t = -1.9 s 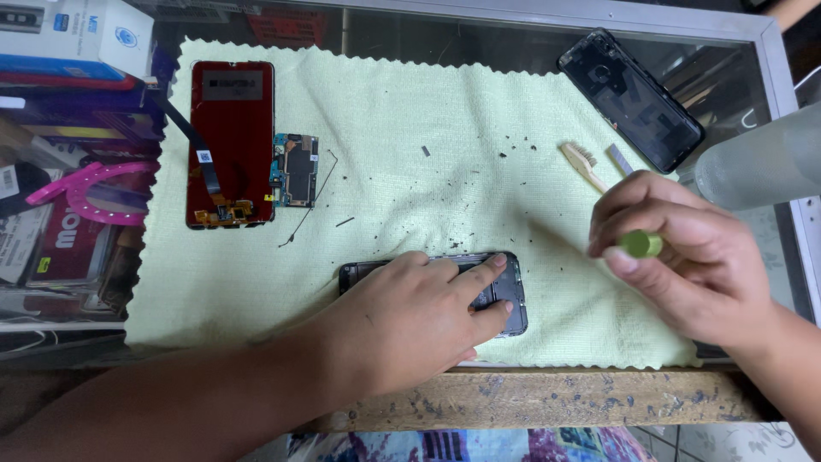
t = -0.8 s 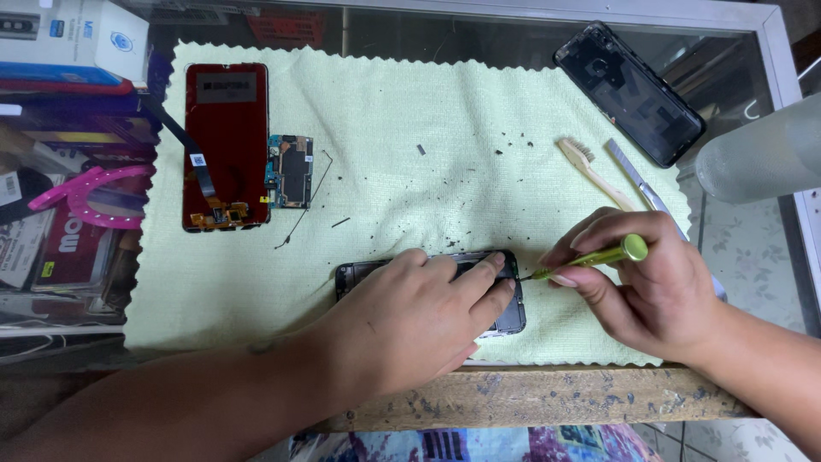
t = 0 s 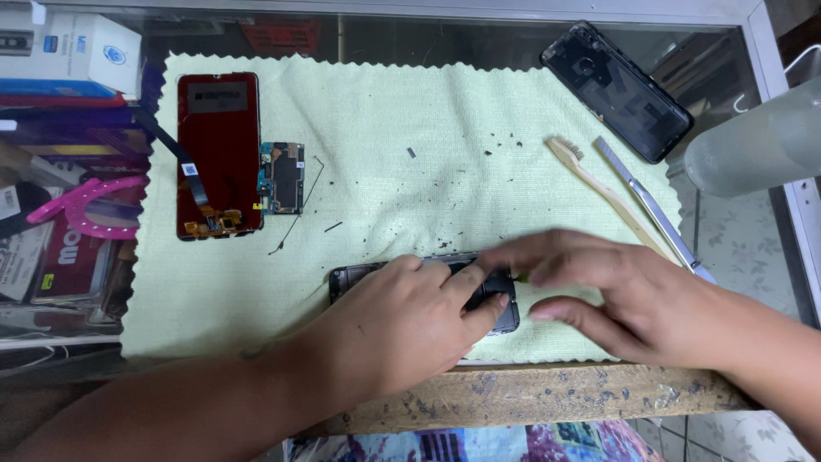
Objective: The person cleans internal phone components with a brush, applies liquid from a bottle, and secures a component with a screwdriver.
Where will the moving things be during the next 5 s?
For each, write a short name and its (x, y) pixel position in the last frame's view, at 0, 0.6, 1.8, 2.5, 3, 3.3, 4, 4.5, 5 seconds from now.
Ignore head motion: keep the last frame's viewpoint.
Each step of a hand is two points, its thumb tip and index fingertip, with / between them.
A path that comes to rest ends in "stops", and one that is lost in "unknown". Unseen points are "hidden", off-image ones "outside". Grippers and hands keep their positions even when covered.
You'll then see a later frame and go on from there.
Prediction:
green precision screwdriver: (523, 276) (541, 272) (532, 115) (569, 262) (539, 298) (536, 302) (564, 291) (548, 297) (542, 310)
left hand: (453, 332)/(488, 298) (455, 334)/(494, 299) (459, 353)/(501, 303) (442, 326)/(500, 298) (451, 322)/(492, 301) (455, 325)/(489, 303) stops
right hand: (554, 328)/(558, 302) (551, 319)/(562, 285) (507, 141)/(513, 124) (580, 264)/(569, 238) (543, 312)/(524, 286) (542, 313)/(519, 289) (561, 300)/(526, 290) (546, 311)/(525, 290) (550, 314)/(533, 292)

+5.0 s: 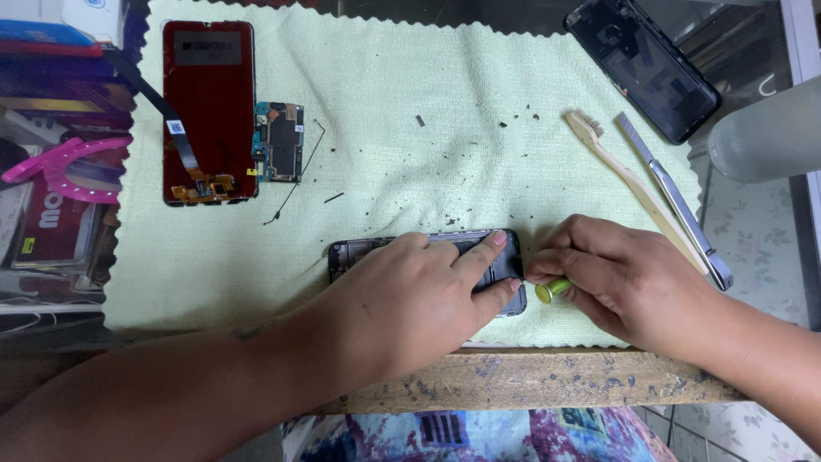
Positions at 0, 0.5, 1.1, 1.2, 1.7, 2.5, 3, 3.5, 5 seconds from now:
green precision screwdriver: (555, 289) (538, 320) (607, 252) (612, 251) (599, 256) (580, 260) (568, 263) (546, 288) (617, 158)
left hand: (467, 305)/(511, 283) (469, 304)/(505, 285) (454, 306)/(507, 281) (460, 301)/(508, 279) (468, 302)/(508, 281) (468, 293)/(518, 267) (471, 303)/(511, 279) stops
right hand: (564, 294)/(548, 271) (574, 299)/(542, 270) (584, 265)/(583, 242) (596, 261)/(604, 227) (583, 268)/(597, 236) (561, 322)/(566, 288) (546, 302)/(585, 235) (549, 312)/(556, 274) (604, 173)/(601, 159)

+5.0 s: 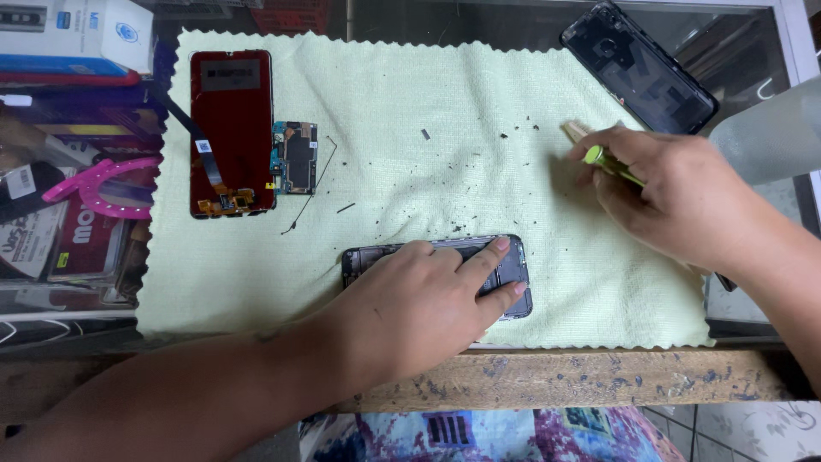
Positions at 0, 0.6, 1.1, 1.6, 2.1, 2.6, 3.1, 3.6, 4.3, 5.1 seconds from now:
green precision screwdriver: (613, 166) (547, 122) (548, 117) (596, 162) (578, 304) (595, 295) (570, 291) (564, 308) (550, 345) (632, 298)
left hand: (462, 306)/(512, 287) (464, 312)/(512, 290) (468, 331)/(515, 291) (471, 346)/(502, 286) (474, 311)/(505, 301) (473, 317)/(498, 307) (475, 316)/(501, 303) (480, 316)/(506, 303) (480, 322)/(502, 311) (475, 318)/(503, 307)
right hand: (600, 181)/(598, 167) (564, 123)/(544, 112) (563, 118)/(548, 108) (600, 178)/(571, 161) (578, 307)/(539, 300) (593, 300)/(562, 290) (577, 298)/(547, 291) (570, 305)/(544, 292) (556, 325)/(550, 310) (630, 314)/(611, 300)

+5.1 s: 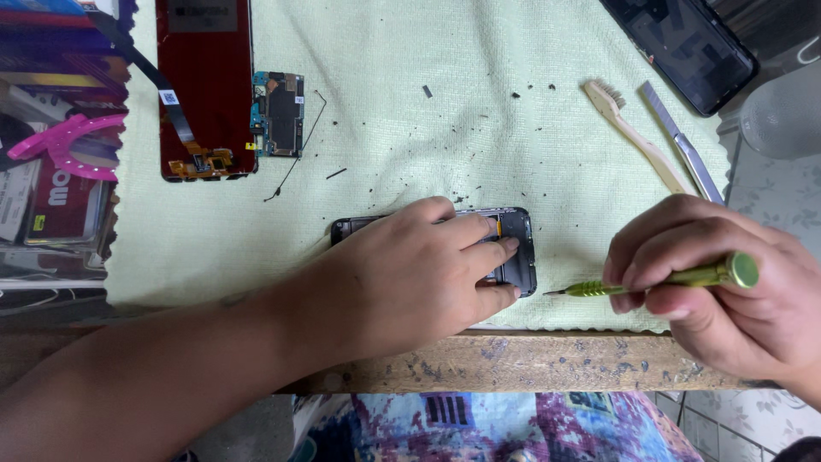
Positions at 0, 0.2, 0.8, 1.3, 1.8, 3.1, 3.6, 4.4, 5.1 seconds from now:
green precision screwdriver: (661, 280) (642, 283) (633, 287) (634, 293) (633, 312) (594, 314) (588, 336) (598, 319) (589, 314)
right hand: (658, 298)/(635, 281) (639, 303)/(628, 286) (625, 311)/(616, 297) (621, 319)/(620, 297) (613, 351)/(602, 318) (593, 358)/(581, 339) (564, 374)/(572, 361) (593, 360)/(591, 348) (564, 354)/(584, 332)

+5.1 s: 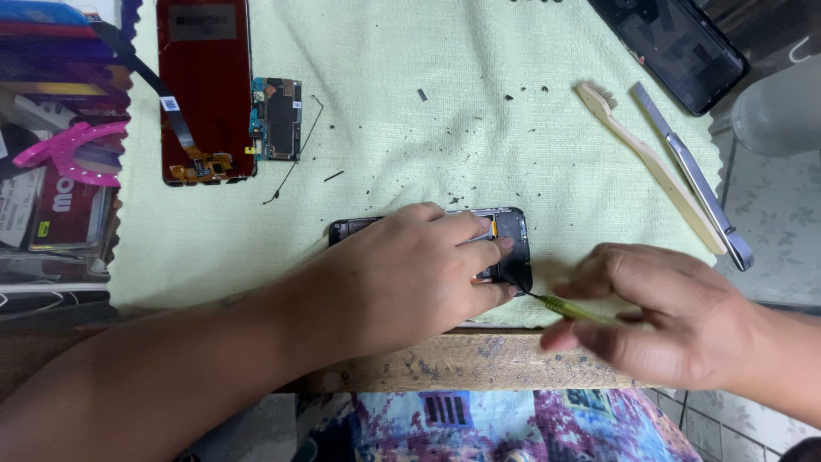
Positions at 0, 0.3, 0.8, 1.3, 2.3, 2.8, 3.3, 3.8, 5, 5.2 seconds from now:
green precision screwdriver: (580, 312) (586, 319) (568, 294) (579, 309) (582, 327) (585, 329) (563, 295) (617, 257) (561, 333) (541, 339)
left hand: (474, 298)/(508, 286) (475, 294)/(507, 288) (474, 299)/(511, 287) (476, 295)/(507, 286) (468, 294)/(493, 276) (470, 300)/(497, 277) (470, 300)/(501, 279) (469, 296)/(501, 276) (457, 327)/(497, 274) (456, 324)/(494, 274)
right hand: (556, 351)/(575, 329) (566, 357)/(587, 341) (573, 316)/(576, 297) (556, 354)/(555, 324) (552, 364)/(569, 343) (530, 358)/(583, 342) (562, 336)/(586, 311) (605, 286)/(611, 223) (576, 312)/(533, 283) (575, 318)/(539, 285)

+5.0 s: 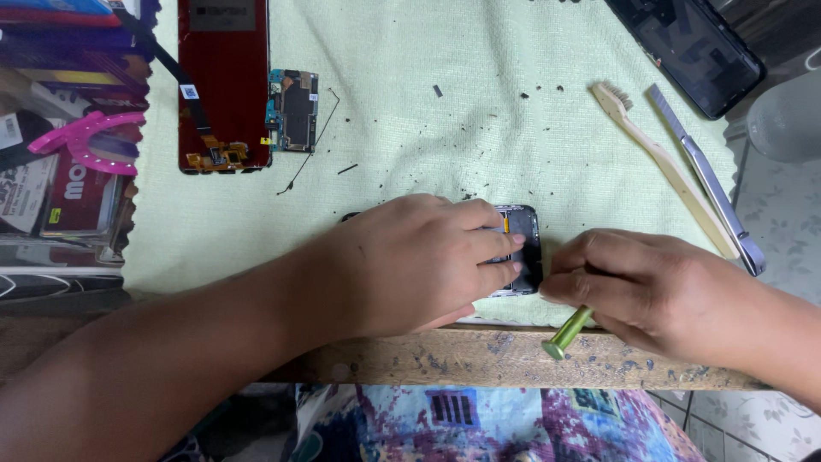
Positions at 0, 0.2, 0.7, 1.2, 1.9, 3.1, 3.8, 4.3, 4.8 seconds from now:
green precision screwdriver: (572, 329) (552, 334) (579, 335) (541, 309) (520, 344) (623, 304) (577, 323) (548, 306) (545, 298)
left hand: (470, 319)/(512, 268) (470, 317)/(508, 268) (480, 280)/(504, 266) (463, 317)/(499, 273) (463, 316)/(495, 272) (470, 312)/(500, 271) (469, 307)/(503, 270) (469, 320)/(504, 275) (467, 311)/(483, 274)
right hand: (586, 309)/(545, 279) (586, 314)/(551, 281) (578, 302)/(554, 267) (548, 288)/(523, 269) (558, 315)/(535, 291) (594, 325)/(612, 306) (572, 370)/(591, 341) (537, 348)/(537, 305) (565, 349)/(553, 315)

